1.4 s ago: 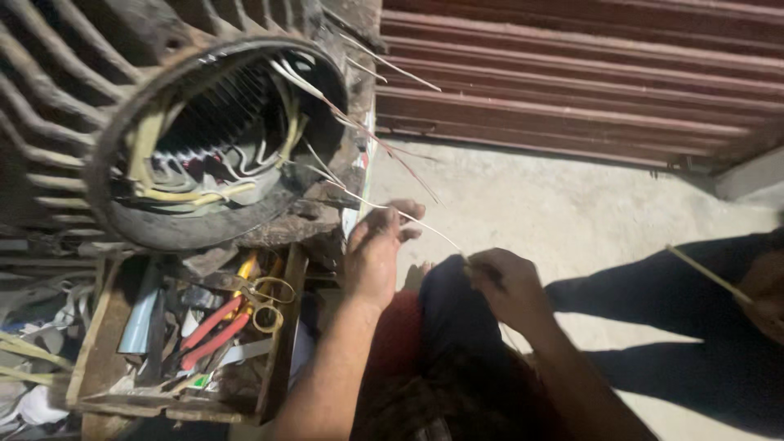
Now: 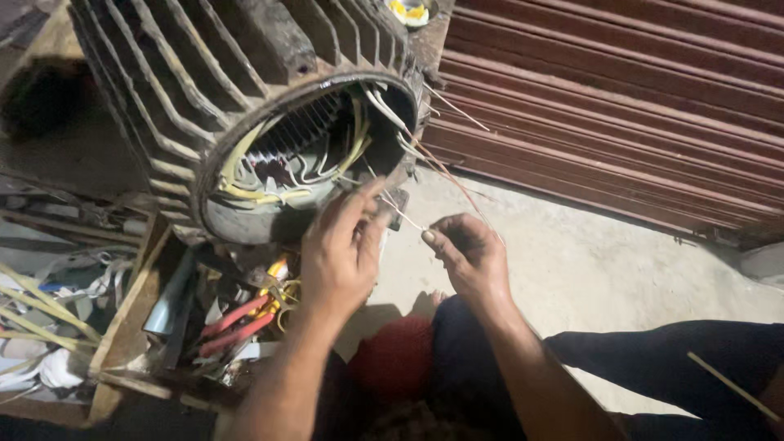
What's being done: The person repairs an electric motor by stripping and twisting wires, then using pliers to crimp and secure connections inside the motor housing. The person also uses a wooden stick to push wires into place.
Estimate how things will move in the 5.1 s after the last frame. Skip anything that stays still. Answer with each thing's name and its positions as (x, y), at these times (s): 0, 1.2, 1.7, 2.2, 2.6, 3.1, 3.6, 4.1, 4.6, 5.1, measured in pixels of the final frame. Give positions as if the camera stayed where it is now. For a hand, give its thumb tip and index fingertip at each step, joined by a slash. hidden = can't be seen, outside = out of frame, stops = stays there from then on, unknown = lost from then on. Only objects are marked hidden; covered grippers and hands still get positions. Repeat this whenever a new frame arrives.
long white lead wire: (414, 224) (408, 217) (404, 214) (404, 218) (443, 279) (390, 208) (413, 218) (406, 212) (449, 279) (457, 296)
left hand: (383, 219)/(384, 194) (391, 210)/(397, 207) (393, 211)/(397, 209) (394, 214)/(402, 207) (390, 210)/(400, 204) (383, 209)/(391, 202) (380, 205)/(384, 205) (385, 207)/(393, 204) (388, 207)/(400, 196) (383, 209)/(402, 200)
right hand: (426, 240)/(433, 238) (410, 224)/(416, 218) (406, 219)/(407, 225) (408, 223)/(411, 215) (405, 211)/(403, 223) (402, 218)/(396, 203) (400, 220)/(406, 210) (414, 219)/(416, 218) (415, 215)/(413, 224) (405, 215)/(405, 229)

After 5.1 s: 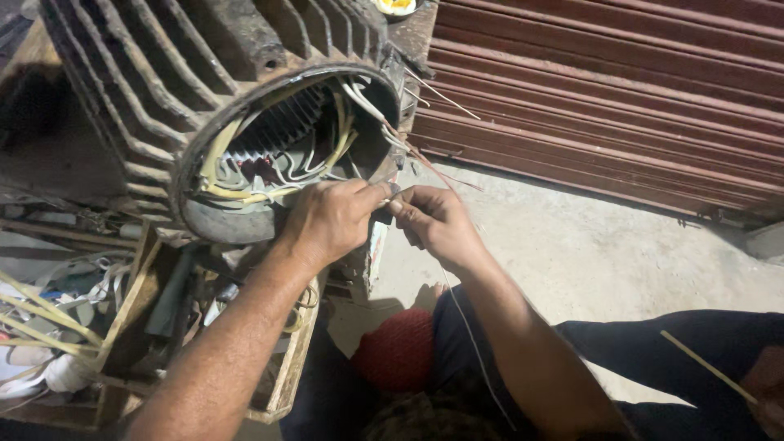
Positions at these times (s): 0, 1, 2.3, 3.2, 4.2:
long white lead wire: (448, 284) (406, 273) (429, 255) (451, 267) (446, 266)
thin yellow insulation sleeve: (709, 366) hidden (754, 410) outside (744, 434)
left hand: (369, 198)/(388, 189) (357, 237)/(367, 192) (495, 330)/(504, 326) (515, 320)/(521, 320) (507, 320)/(518, 323)
right hand: (393, 204)/(393, 218) (562, 280)/(558, 287) (669, 389)/(660, 370) (611, 388)/(613, 381) (605, 388)/(608, 379)

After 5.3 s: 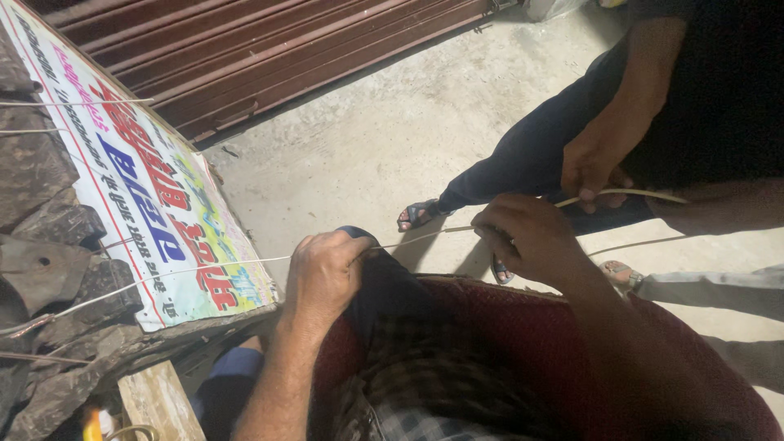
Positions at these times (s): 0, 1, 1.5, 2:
long white lead wire: (263, 260) (261, 258) (264, 257) (233, 231)
thin yellow insulation sleeve: (572, 200) (572, 200) (563, 192) (518, 181)
left hand: (362, 249)/(371, 244) (364, 247)/(373, 249) (367, 245)/(378, 244) (243, 257)/(233, 240)
right hand: (483, 237)/(480, 224) (485, 235)/(483, 226) (468, 235)/(466, 227) (369, 219)/(363, 214)

